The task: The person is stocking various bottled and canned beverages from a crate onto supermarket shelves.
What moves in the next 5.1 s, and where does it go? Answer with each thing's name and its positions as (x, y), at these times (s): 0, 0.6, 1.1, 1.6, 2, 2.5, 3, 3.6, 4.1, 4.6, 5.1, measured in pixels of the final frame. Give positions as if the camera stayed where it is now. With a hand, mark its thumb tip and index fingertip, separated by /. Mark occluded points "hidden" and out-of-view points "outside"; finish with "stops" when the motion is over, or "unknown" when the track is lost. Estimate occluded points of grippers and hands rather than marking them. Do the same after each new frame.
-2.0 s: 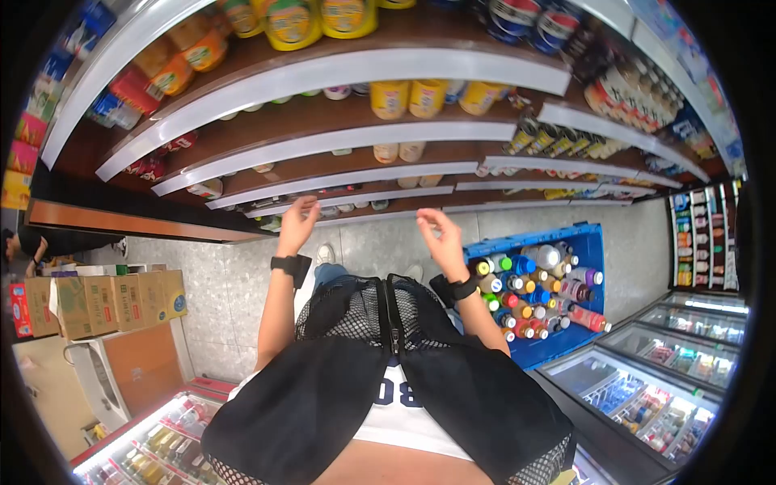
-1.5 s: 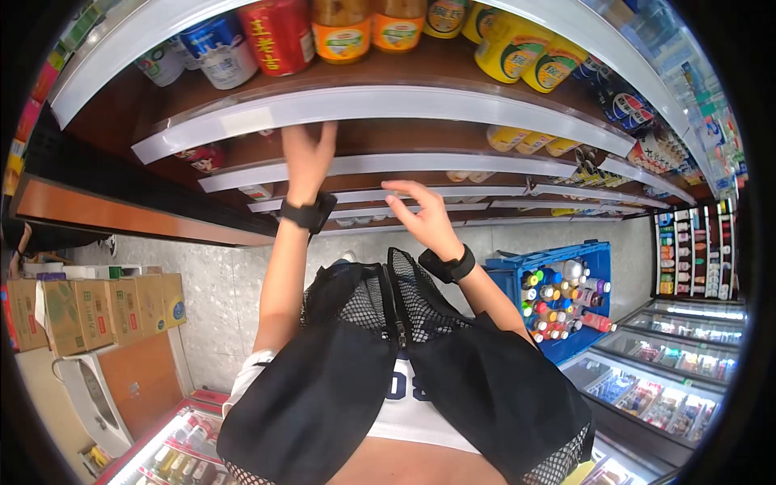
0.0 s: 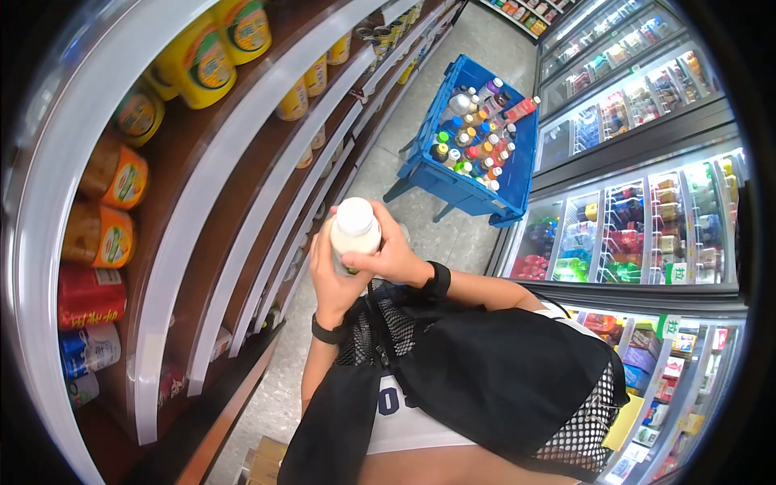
white milk drink bottle: (355, 235) (456, 151) (492, 147) (509, 128) (509, 122) (496, 117) (454, 135) (451, 128) (477, 153) (489, 150) (483, 162)
left hand: (374, 251)/(334, 214) (468, 168)/(448, 141) (497, 162)/(484, 143) (450, 165)/(436, 158) (427, 181)/(413, 175) (437, 180)/(423, 176) (435, 184)/(421, 181) (433, 186)/(419, 183) (442, 175)/(429, 171) (444, 171)/(432, 166) (439, 176)/(427, 170)
right hand: (342, 264)/(346, 198) (459, 151)/(451, 135) (492, 145)/(487, 136) (507, 123)/(516, 122) (503, 116)/(515, 114) (494, 119)/(501, 109) (451, 140)/(451, 121) (450, 128)/(449, 117) (476, 157)/(474, 142) (487, 154)/(490, 141) (480, 167)/(479, 149)

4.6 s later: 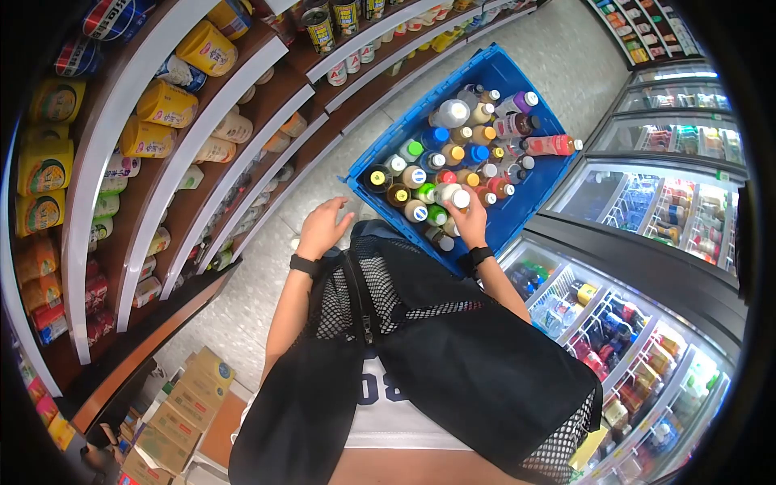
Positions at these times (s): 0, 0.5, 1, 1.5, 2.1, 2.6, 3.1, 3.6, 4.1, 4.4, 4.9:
white milk drink bottle: (451, 196) (435, 208) (439, 210) (426, 213) (427, 207) (442, 194) (435, 197) hidden hidden hidden hidden
left hand: (352, 213)/(345, 198) (346, 216)/(338, 202) (341, 219)/(333, 205) (345, 218)/(337, 203) (346, 216)/(339, 200) (344, 218)/(336, 204) (304, 216)/(295, 203) (121, 288)/(110, 286) (55, 348)/(54, 364) (42, 331)/(36, 342) (51, 362)/(46, 363)
right hand: (444, 201)/(461, 184) (428, 214)/(438, 189) (433, 215)/(446, 193) (424, 220)/(433, 195) (430, 211)/(442, 186) (451, 170)/(462, 169) (429, 163)/(441, 148) (224, 196)/(219, 162) (82, 365)/(57, 345) (66, 367)/(43, 339) (60, 367)/(39, 340)

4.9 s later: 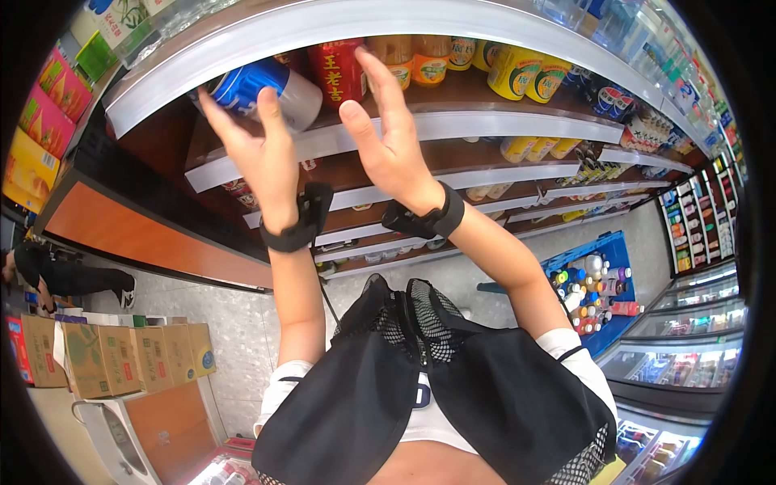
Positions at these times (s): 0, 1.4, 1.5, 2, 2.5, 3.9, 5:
blue and silver can: (264, 95) (574, 322) (572, 324) (563, 326) hidden hidden (559, 331)
orange juice bottle: (392, 61) (392, 61) (392, 61) (392, 61) (392, 61) (371, 56) (554, 265)
red herbal tea can: (338, 70) (338, 70) (338, 70) (338, 70) (338, 70) (324, 67) (303, 87)
left hand: (272, 86)/(211, 83) (545, 293)/(546, 278) (549, 288)/(549, 274) (565, 271)/(559, 259) (453, 131)/(450, 111) (362, 61)/(300, 28) (560, 264)/(555, 252)
right hand: (341, 111)/(362, 56) (576, 312)/(583, 317) (573, 315)/(581, 318) (560, 320)/(569, 315) (573, 207)/(571, 200) (350, 57)/(378, 40) (546, 270)/(553, 251)

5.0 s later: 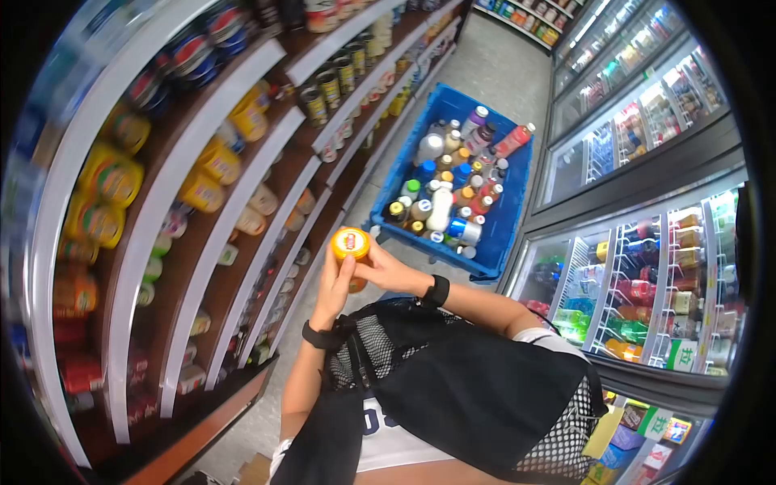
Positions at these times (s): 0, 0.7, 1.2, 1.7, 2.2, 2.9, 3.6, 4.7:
orange juice bottle: (350, 253) (453, 220) (472, 185) (486, 172) stops
yellow pineapple beer can: (95, 221) (95, 221) (95, 221) (95, 221) (95, 221) (90, 239) (210, 367) (352, 278)
left hand: (350, 254)/(347, 230) (466, 225)/(448, 207) (453, 227)/(444, 223) (408, 204)/(400, 200) (198, 239)/(187, 236) (103, 227)/(72, 236) (255, 355)/(181, 343) (336, 301)/(326, 280)
right hand: (347, 266)/(343, 231) (460, 195)/(448, 203) (471, 162)/(471, 167) (473, 160)/(485, 158) (454, 163)/(471, 146) (271, 262)/(261, 232) (224, 391)/(200, 319) (349, 267)/(350, 271)

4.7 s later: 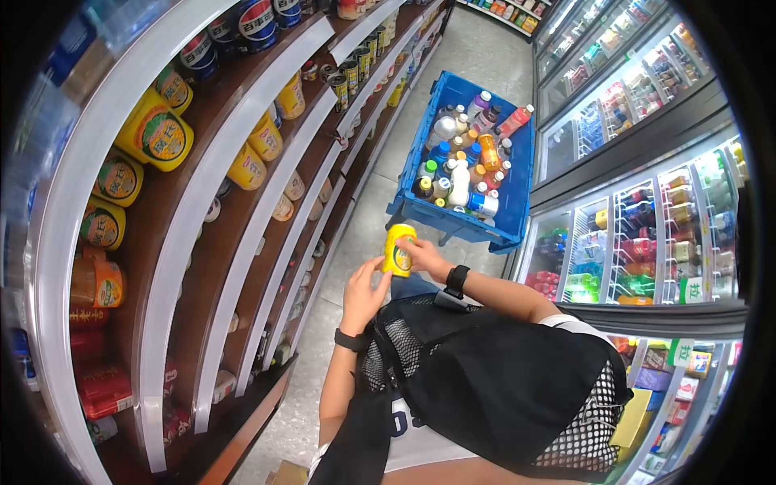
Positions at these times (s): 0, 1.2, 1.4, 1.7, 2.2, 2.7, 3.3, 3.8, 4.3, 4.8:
yellow pineapple beer can: (399, 250) (440, 171) stops
red herbal tea can: (105, 392) (105, 392) (105, 392) (125, 425) (117, 430) (249, 360) (401, 263) (459, 198) (491, 187) (494, 190)
left hand: (391, 272)/(379, 252) (301, 312)/(292, 311) (208, 379)/(191, 395) (121, 399)/(121, 448) (116, 411)/(104, 436) (293, 359)/(202, 361) (415, 279)/(383, 233) (471, 210)/(444, 178) (475, 170)/(461, 154) (344, 79)/(334, 76)
right hand: (394, 239)/(390, 247) (424, 169)/(440, 165) (425, 164)/(440, 162) (420, 133)/(423, 130) (342, 227)/(334, 221) (327, 339)/(295, 300) (393, 272)/(387, 235) (457, 191)/(450, 181) (483, 175)/(488, 170) (492, 170)/(490, 185)

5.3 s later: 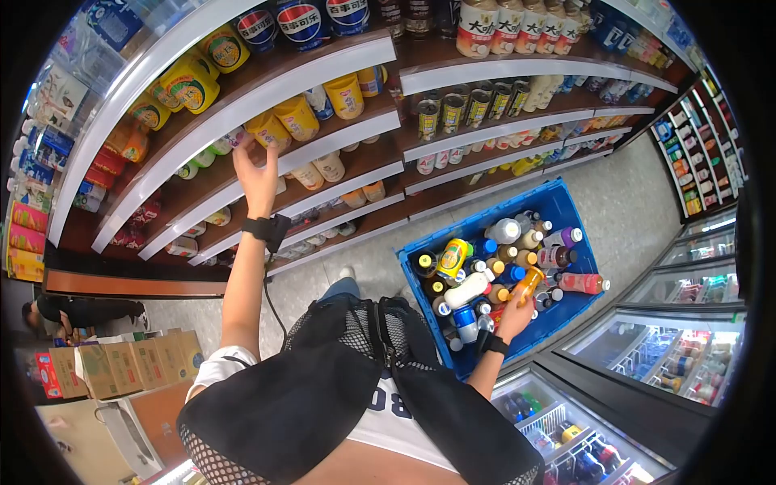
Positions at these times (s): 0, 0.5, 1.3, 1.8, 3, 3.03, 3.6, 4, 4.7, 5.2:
yellow cup-shaped drink bottle: (268, 132) (266, 131) (243, 157) (325, 229) (453, 319) (450, 319) (461, 311) (455, 312) hidden hidden
amber drink bottle with white cap: (182, 247) (182, 247) (182, 247) (182, 247) (182, 247) (182, 247) (182, 247) (182, 247) (194, 254) (205, 259)
left hand: (274, 142)/(256, 134) (284, 128)/(255, 115) (258, 173)/(232, 139) (316, 241)/(332, 203) (384, 282)/(381, 260) (381, 283)/(377, 261) (354, 284)/(352, 265) (262, 262)/(261, 249) (184, 238)/(180, 239) (209, 251)/(200, 247)
right hand: (519, 287)/(523, 295) (388, 238)/(397, 229) (249, 215)/(278, 172) (313, 226)/(337, 214) (436, 315)/(457, 311) (437, 315)/(458, 311) (448, 307)/(465, 303) (444, 303)/(457, 303) (285, 290)/(289, 281) (261, 298)/(265, 286)

